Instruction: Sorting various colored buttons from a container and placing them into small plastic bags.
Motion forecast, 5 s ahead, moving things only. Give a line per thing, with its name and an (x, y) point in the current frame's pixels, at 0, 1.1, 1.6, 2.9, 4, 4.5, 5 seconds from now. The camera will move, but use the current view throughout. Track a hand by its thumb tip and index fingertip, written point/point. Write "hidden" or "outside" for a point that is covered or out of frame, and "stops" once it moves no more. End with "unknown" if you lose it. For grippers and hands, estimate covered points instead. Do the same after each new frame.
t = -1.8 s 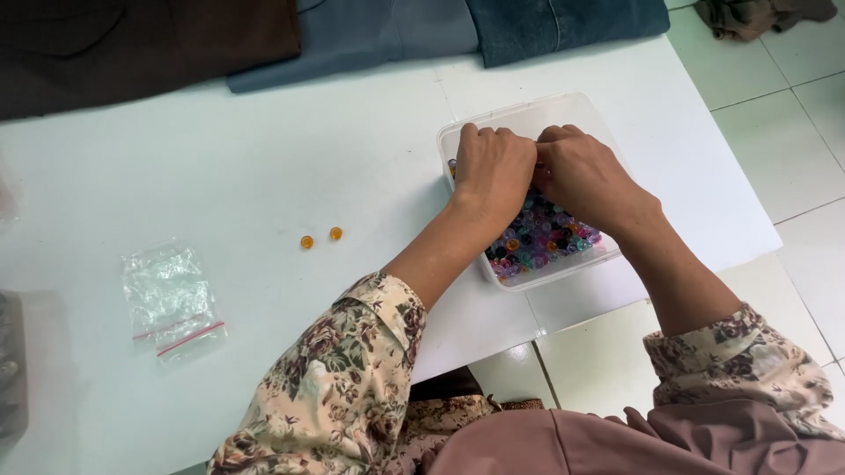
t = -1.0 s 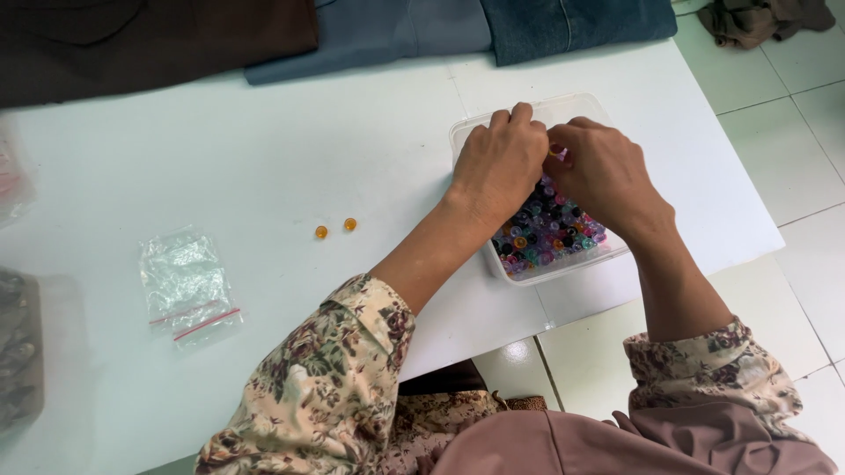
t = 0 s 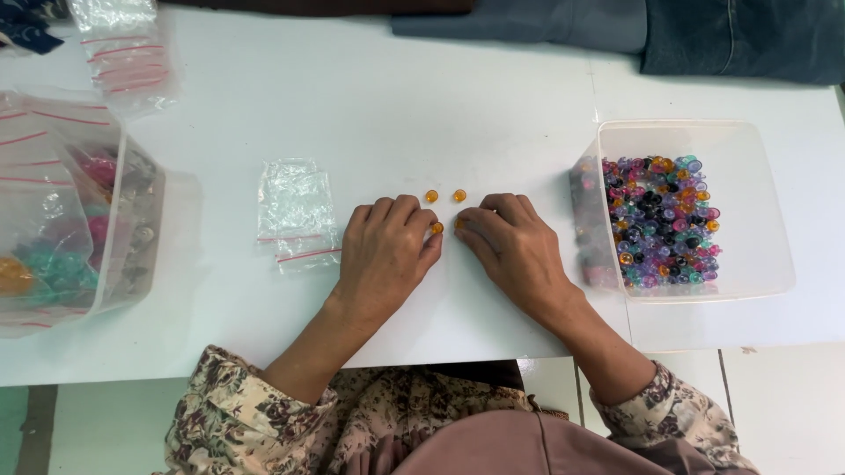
left hand: (437, 234)/(431, 220) (626, 205)/(631, 217) (615, 201)/(621, 208) (440, 267)/(431, 248) (605, 237)/(609, 232) (618, 232)/(616, 228) (547, 240)/(543, 238)
right hand: (464, 229)/(465, 219) (641, 261)/(654, 258) (666, 253)/(661, 237) (466, 258)/(464, 247) (665, 245)/(674, 253) (651, 243)/(643, 244) (636, 273)/(643, 251)

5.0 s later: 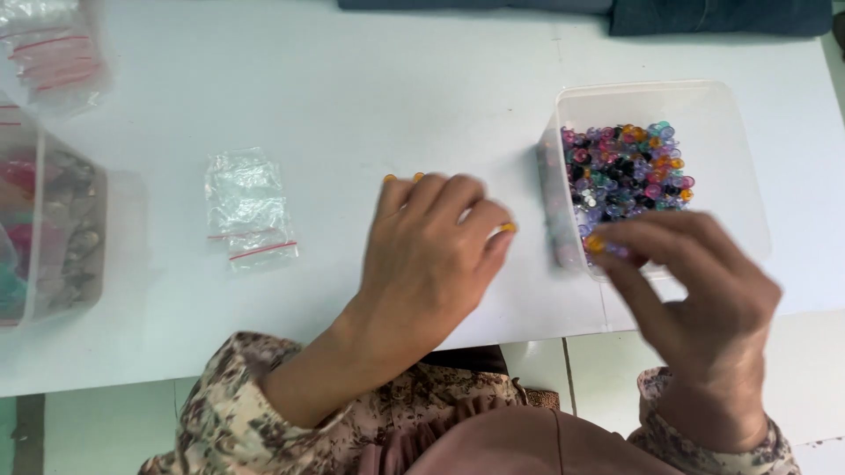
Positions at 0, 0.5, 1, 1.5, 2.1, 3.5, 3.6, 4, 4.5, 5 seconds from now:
orange button: (507, 228) (404, 273) hidden hidden hidden (408, 276) stops
orange button: (594, 244) (434, 272) hidden hidden hidden (434, 276) stops
small clear zip bag with red strip: (253, 216) (253, 216) (253, 216) (253, 216) (253, 216) (253, 216) (253, 216) (253, 216) (253, 216) (381, 107)
left hand: (504, 227)/(498, 225) (404, 278)/(394, 269) (516, 237)/(517, 218) (611, 158)/(616, 168) (589, 161)/(591, 167) (388, 154)/(382, 150) (387, 156)/(383, 147) (225, 183)/(215, 163) (199, 265)/(183, 224) (346, 120)/(347, 116)
right hand: (599, 256)/(604, 233) (437, 272)/(432, 265) (588, 264)/(593, 240) (684, 180)/(656, 166) (671, 178)/(652, 165) (427, 158)/(421, 145) (421, 157)/(417, 146) (309, 212)/(300, 196) (277, 242)/(272, 234) (406, 117)/(392, 79)

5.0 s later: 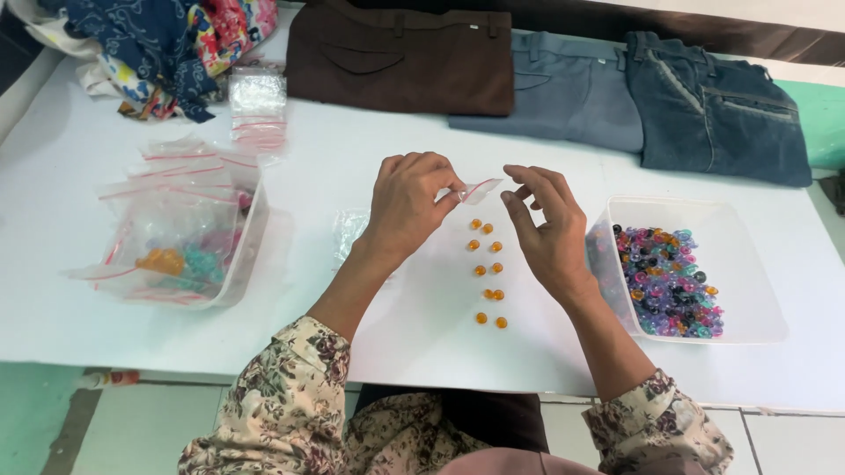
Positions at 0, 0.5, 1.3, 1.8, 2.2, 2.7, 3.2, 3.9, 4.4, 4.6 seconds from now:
orange button: (473, 244) (473, 244) (473, 244) (473, 244) (473, 244) (473, 244) hidden hidden (499, 215) hidden
orange button: (487, 228) (487, 228) (487, 228) (487, 228) (490, 219) (496, 205) (488, 214) hidden hidden hidden
small clear zip bag with red strip: (473, 191) (477, 206) (475, 213) (458, 209) (454, 207) (465, 216) (473, 226) (454, 202) (468, 222) (469, 223)
left hand: (456, 195)/(458, 191) (465, 207)/(460, 203) (492, 232)/(486, 169) (473, 225)/(470, 179) (471, 222)/(469, 180) (477, 234)/(475, 189) (489, 245)/(488, 199) (470, 221)/(468, 174) (483, 242)/(480, 194) (484, 245)/(482, 197)
right hand: (510, 194)/(508, 169) (484, 215)/(493, 197) (489, 223)/(490, 218) (506, 208)/(502, 195) (478, 232)/(485, 226) (499, 211)/(498, 195) (498, 214)/(496, 197) (471, 250)/(466, 239) (500, 219)/(499, 202) (501, 219)/(500, 202)

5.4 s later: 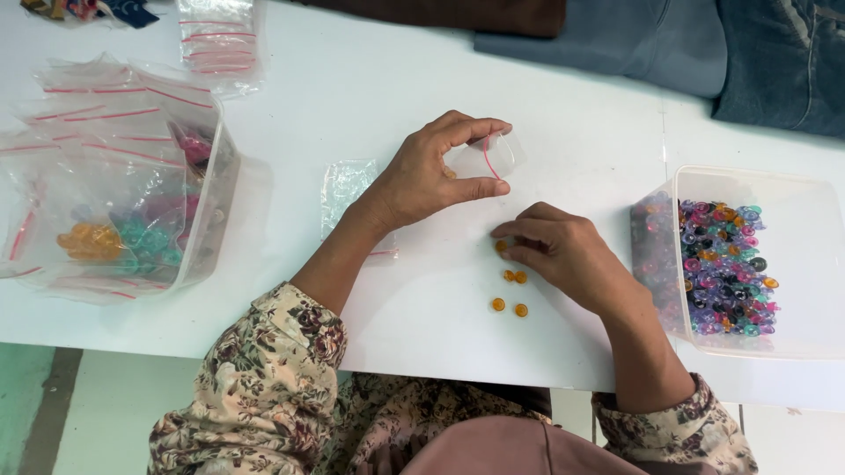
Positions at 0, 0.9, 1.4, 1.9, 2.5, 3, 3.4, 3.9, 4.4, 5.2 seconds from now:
orange button: (508, 276) (508, 276) (508, 276) (507, 271) (526, 199) hidden hidden hidden hidden hidden
orange button: (520, 277) (520, 277) (520, 277) (516, 269) (547, 212) hidden hidden hidden hidden hidden
orange button: (498, 303) (498, 303) (498, 303) (498, 303) (498, 303) (498, 303) (498, 312) (559, 225) (510, 221) hidden
small clear zip bag with red strip: (481, 158) (499, 196) (480, 166) (480, 169) (499, 202) (486, 170) (464, 143) (506, 215) (511, 218) (528, 214)
left hand: (508, 199)/(507, 128) (518, 235)/(524, 171) (504, 208)/(505, 138) (503, 209)/(506, 140) (519, 239)/(526, 171) (509, 212)/(513, 139) (487, 173)/(489, 114) (524, 253)/(544, 191) (528, 256)/(551, 194) (529, 253)/(549, 234)
right hand: (506, 254)/(501, 236) (542, 202)/(544, 180) (521, 251)/(515, 235) (511, 282)/(510, 265) (535, 217)/(542, 194) (537, 226)/(539, 207) (500, 318)/(493, 314) (555, 232)/(559, 213) (572, 220)/(576, 207) (569, 202)/(576, 200)

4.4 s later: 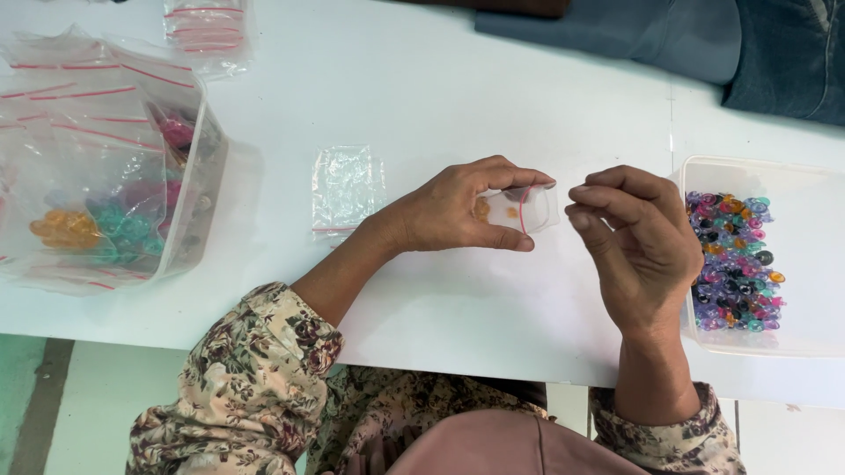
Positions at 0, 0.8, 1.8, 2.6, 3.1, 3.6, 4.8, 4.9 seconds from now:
small clear zip bag with red strip: (512, 208) (530, 204) (547, 183) (562, 185) (560, 182) (550, 175) (507, 197) (496, 205)
left hand: (529, 248)/(554, 183) (530, 245)/(551, 226) (529, 240)/(552, 183) (525, 216)/(534, 198) (530, 235)/(536, 217) (529, 196)/(527, 195) (512, 206)/(517, 205) (489, 204)/(495, 201)
right hand: (577, 212)/(581, 197) (573, 192)/(580, 190) (535, 212)/(551, 209) (554, 194)/(557, 196) (538, 207)/(547, 210) (537, 200)/(546, 200) (541, 211)/(542, 205) (528, 216)/(526, 211)

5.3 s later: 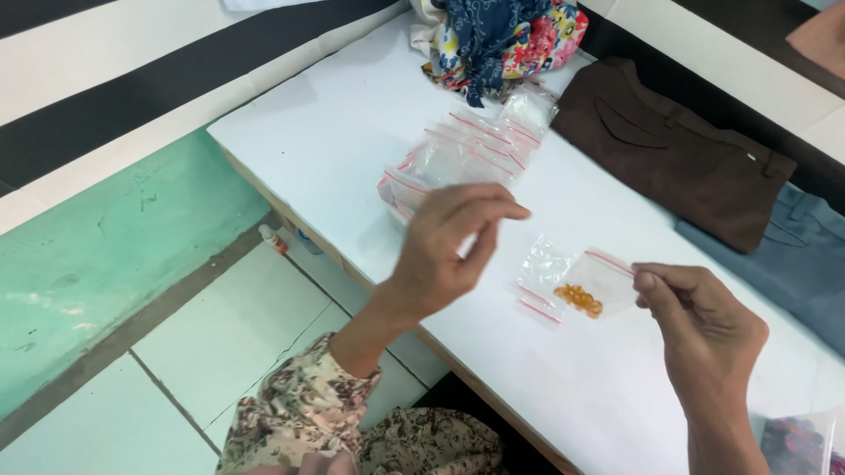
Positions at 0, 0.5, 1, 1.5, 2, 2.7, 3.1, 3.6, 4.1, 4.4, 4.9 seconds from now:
small clear zip bag with red strip: (594, 285) (450, 179) (441, 174) (441, 174) hidden hidden hidden hidden hidden hidden hidden
translucent purple button: hidden hidden hidden hidden hidden hidden hidden hidden (844, 399) (699, 339) (682, 335)
left hand: (496, 216)/(520, 213) (383, 188)/(394, 165) (436, 198)/(450, 194) outside outside (815, 449)/(808, 446) (823, 464)/(818, 460) (836, 456)/(821, 455) (767, 367)/(757, 361) (666, 314)/(665, 317) (689, 319)/(694, 310)
right hand: (644, 275)/(642, 273) (484, 148)/(481, 145) (704, 159)/(714, 141) outside outside outside outside outside (840, 409)/(829, 401) (703, 350)/(702, 343) (751, 351)/(751, 339)

